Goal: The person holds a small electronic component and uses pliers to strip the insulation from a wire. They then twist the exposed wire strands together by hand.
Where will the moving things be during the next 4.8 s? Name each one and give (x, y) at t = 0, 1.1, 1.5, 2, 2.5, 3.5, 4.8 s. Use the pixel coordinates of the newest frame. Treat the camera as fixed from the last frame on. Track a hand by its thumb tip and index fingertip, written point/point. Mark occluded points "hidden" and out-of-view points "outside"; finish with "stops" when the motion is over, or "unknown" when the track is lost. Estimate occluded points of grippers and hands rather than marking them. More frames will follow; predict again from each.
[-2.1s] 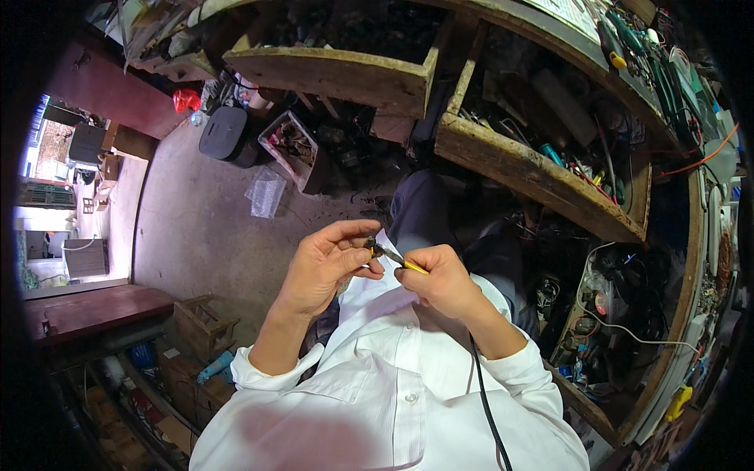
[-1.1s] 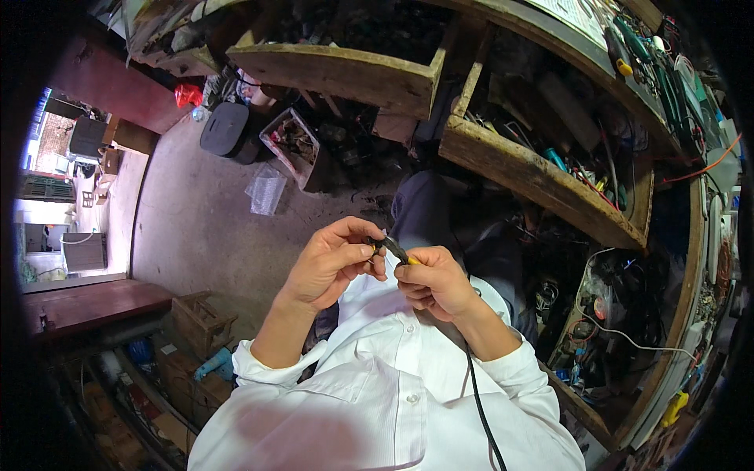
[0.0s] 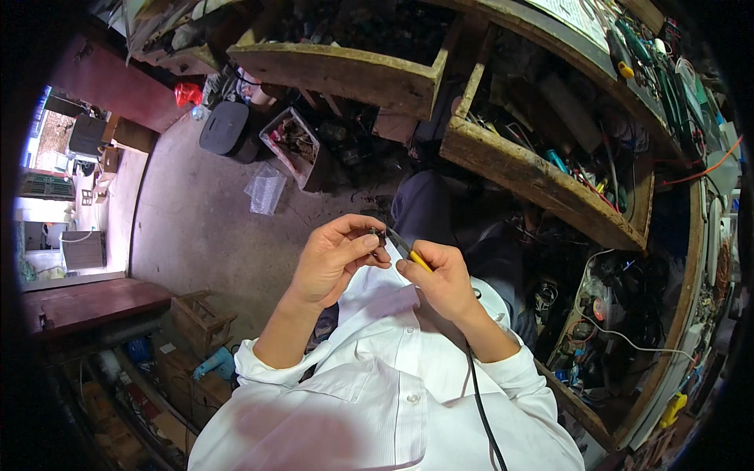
yellow-handled cutting pliers: (411, 253) (406, 265) (404, 273) (402, 266) (403, 263) stops
small electronic component with copper wire: (378, 237) (376, 246) (377, 254) (379, 247) (378, 245) (382, 238) (372, 237)
left hand: (370, 238)/(381, 227) (383, 258)/(393, 231) (375, 265)/(396, 240) (371, 250)/(393, 236) (377, 252)/(377, 267) (367, 235)/(371, 269) (380, 243)/(382, 264)
right hand: (400, 267)/(416, 277) (400, 275)/(419, 282) (399, 288)/(408, 294) (401, 281)/(395, 283) (398, 277)/(416, 279) (423, 269)/(396, 276) (403, 271)/(419, 275)

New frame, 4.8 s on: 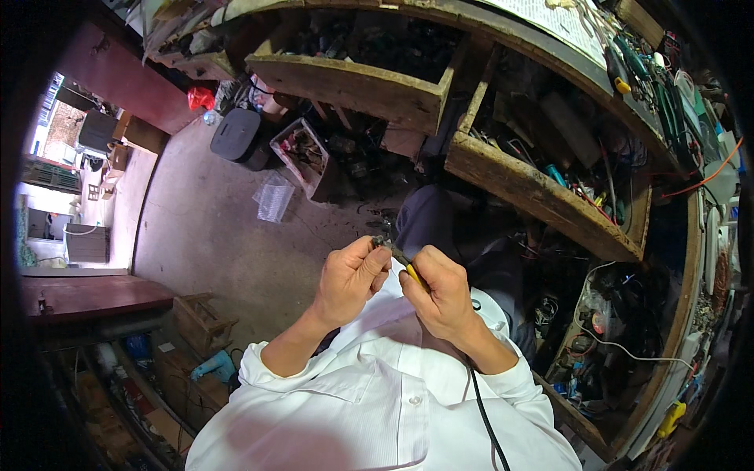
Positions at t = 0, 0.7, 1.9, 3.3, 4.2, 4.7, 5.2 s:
yellow-handled cutting pliers: (408, 266) (406, 261) (405, 266) (400, 250) (405, 257) (403, 258) (398, 267)
small electronic component with copper wire: (378, 243) (369, 242) (374, 255) (363, 243) (372, 246) (374, 245) (370, 251)
left hand: (385, 248)/(386, 269) (353, 233)/(367, 269) (358, 241)/(375, 281) (349, 234)/(377, 224) (358, 237)/(371, 231) (369, 249)/(372, 234) (367, 254)/(365, 244)
right hand: (406, 277)/(421, 281) (401, 280)/(416, 275) (398, 277)/(414, 289) (401, 265)/(411, 264) (413, 277)/(426, 275) (407, 278)/(417, 275) (395, 279)/(410, 285)

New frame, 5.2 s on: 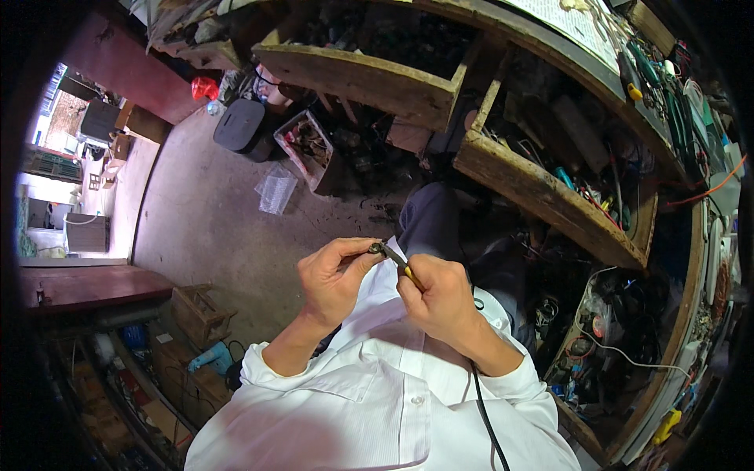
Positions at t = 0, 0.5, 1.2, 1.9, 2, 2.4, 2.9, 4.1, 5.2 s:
yellow-handled cutting pliers: (404, 266) (413, 258) (407, 262) (403, 269) (404, 268) (403, 259) (406, 251) (406, 260) (405, 259)
right hand: (401, 277)/(416, 284) (404, 272)/(419, 283) (412, 279)/(424, 277) (407, 279)/(416, 287) (405, 278)/(413, 287) (400, 275)/(412, 282) (417, 272)/(422, 264) (422, 268)/(429, 272) (410, 276)/(422, 273)

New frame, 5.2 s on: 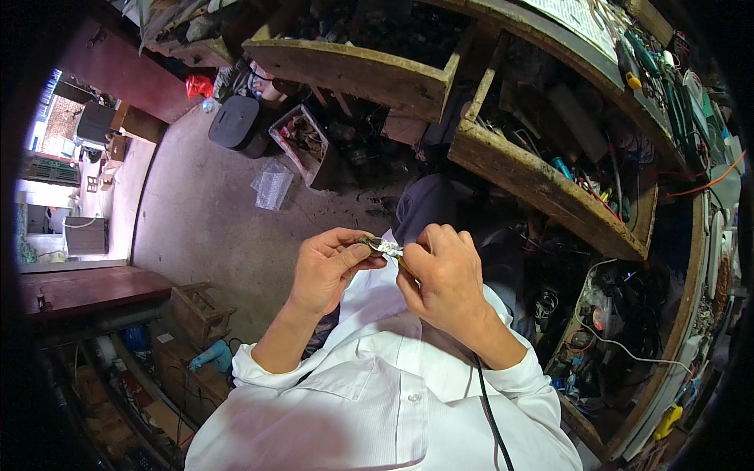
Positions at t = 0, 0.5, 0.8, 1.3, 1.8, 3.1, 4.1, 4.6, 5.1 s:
left hand: (361, 245)/(372, 236) (365, 250)/(371, 237) (362, 245)/(369, 228) (367, 251)/(370, 235) (363, 246)/(370, 228) (358, 247)/(364, 231) (356, 245)/(361, 227) (351, 241)/(359, 224) (359, 245)/(372, 230)

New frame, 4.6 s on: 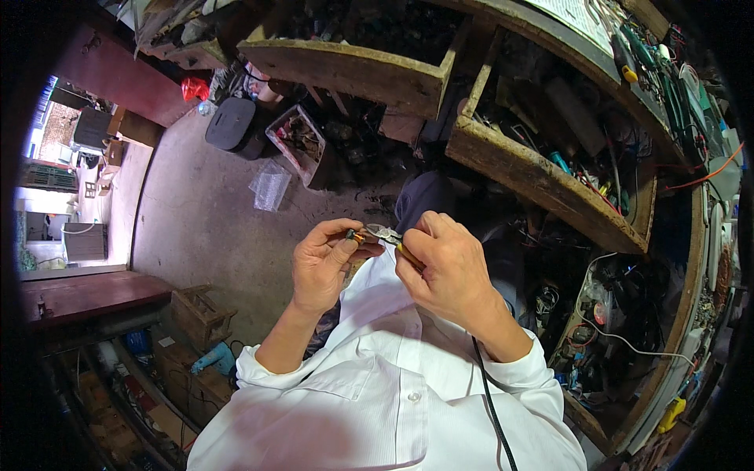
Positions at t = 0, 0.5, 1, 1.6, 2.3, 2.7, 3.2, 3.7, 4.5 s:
yellow-handled cutting pliers: (398, 243) (402, 249) (408, 247) (417, 240) (560, 134) (563, 164) stops
small electronic component with copper wire: (356, 235) (363, 243) (374, 237) (377, 232) (377, 194) (393, 191) (408, 209) (383, 205) (365, 214)
left hand: (350, 240)/(357, 223) (358, 244)/(370, 229) (360, 229)/(372, 224) (368, 233)/(371, 222) (353, 195)/(372, 187) (376, 192)/(392, 184) (399, 216)/(400, 206) (377, 213)/(376, 200) (361, 227)/(358, 215)
right hand: (404, 259)/(417, 258) (411, 264)/(423, 263) (409, 259)/(424, 260) (418, 250)/(432, 255) (556, 138)/(569, 146) (421, 204)/(421, 184) (428, 218)/(433, 213) (422, 243)/(426, 233) (389, 240)/(385, 226)

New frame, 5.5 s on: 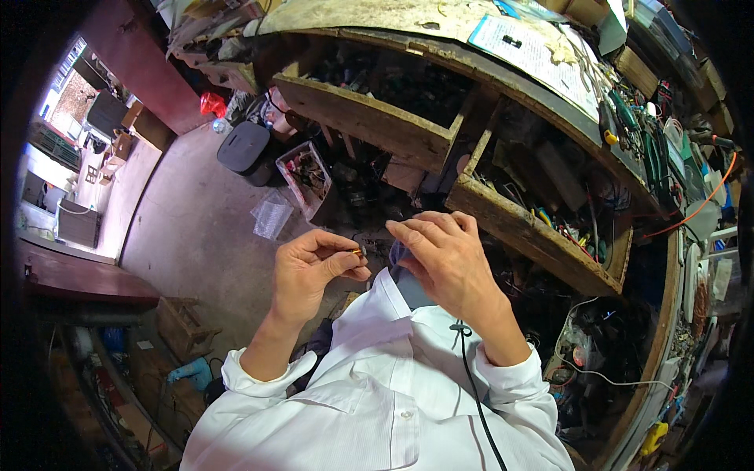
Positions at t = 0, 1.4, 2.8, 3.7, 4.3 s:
small electronic component with copper wire: (359, 253) (364, 229) (390, 278) (387, 281) (400, 266)
left hand: (353, 255)/(353, 246) (348, 228)/(357, 228) (388, 266)/(389, 270) (385, 266)/(384, 273) (390, 251)/(392, 258)
right hand: (409, 259)/(396, 230) (580, 70)/(589, 62) (405, 281)/(412, 274) (397, 287)/(402, 277) (407, 265)/(406, 263)

